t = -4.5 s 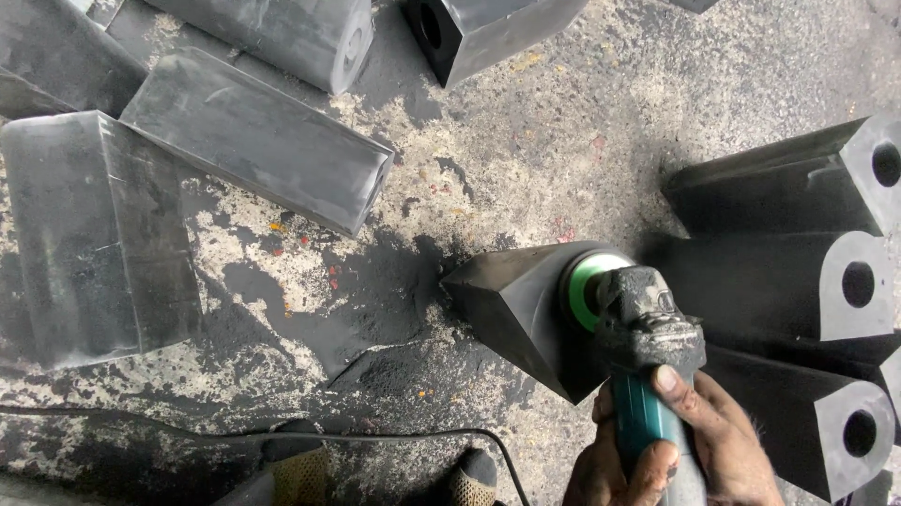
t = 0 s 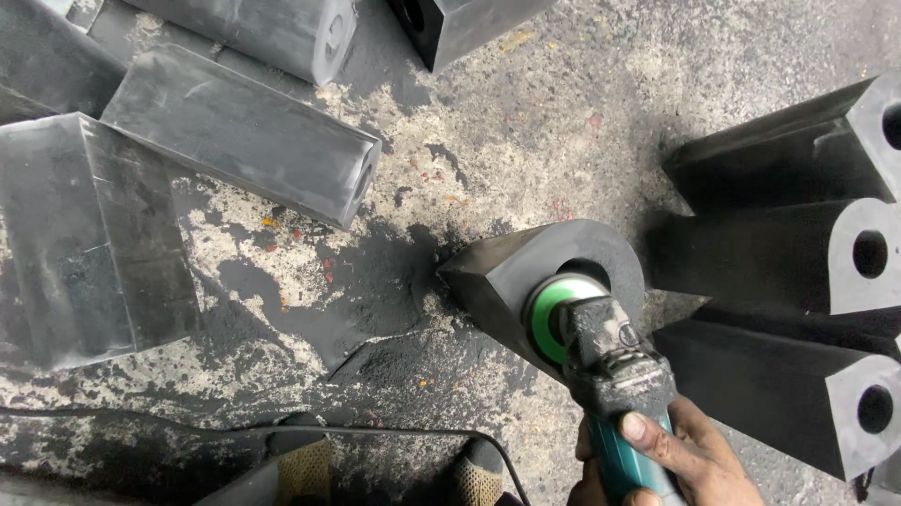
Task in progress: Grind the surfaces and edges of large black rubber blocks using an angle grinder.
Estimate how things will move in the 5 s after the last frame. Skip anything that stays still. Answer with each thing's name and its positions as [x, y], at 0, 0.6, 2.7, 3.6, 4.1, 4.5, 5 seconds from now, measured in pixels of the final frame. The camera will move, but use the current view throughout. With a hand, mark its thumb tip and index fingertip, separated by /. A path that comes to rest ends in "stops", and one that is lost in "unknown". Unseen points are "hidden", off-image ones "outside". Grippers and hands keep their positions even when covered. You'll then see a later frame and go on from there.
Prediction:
teal angle grinder with green disc: [617, 379] [605, 384] [628, 401] [632, 332] [711, 427] [630, 429] [596, 423]
black D-shaped rubber block: [528, 285] [528, 285] [528, 285] [528, 285] [528, 285] [505, 263] [453, 213]
right hand: [635, 409]/[638, 406] [619, 424]/[628, 415] [646, 422]/[656, 413] [642, 354]/[634, 362] [701, 455]/[677, 437] [616, 442]/[609, 433] [588, 443]/[584, 430]

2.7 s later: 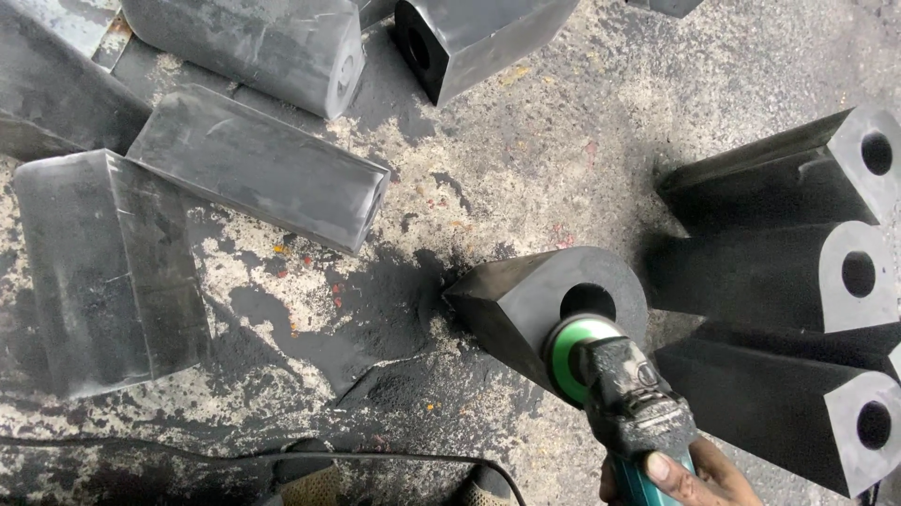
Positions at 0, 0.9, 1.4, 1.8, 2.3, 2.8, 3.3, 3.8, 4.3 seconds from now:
teal angle grinder with green disc: [636, 415] [640, 346] [719, 440] [639, 443] [604, 437] [642, 467] [541, 451] [480, 427] [502, 416]
black D-shaped rubber block: [542, 309] [542, 309] [542, 309] [515, 280] [465, 232] [514, 273] [528, 304] stops
right hand: [655, 435]/[664, 426] [650, 367]/[641, 375] [710, 467]/[686, 450] [625, 456]/[618, 447] [597, 457]/[592, 445] [624, 476]/[619, 469] [528, 493]/[549, 454] [472, 479]/[498, 430] [490, 467]/[514, 427]

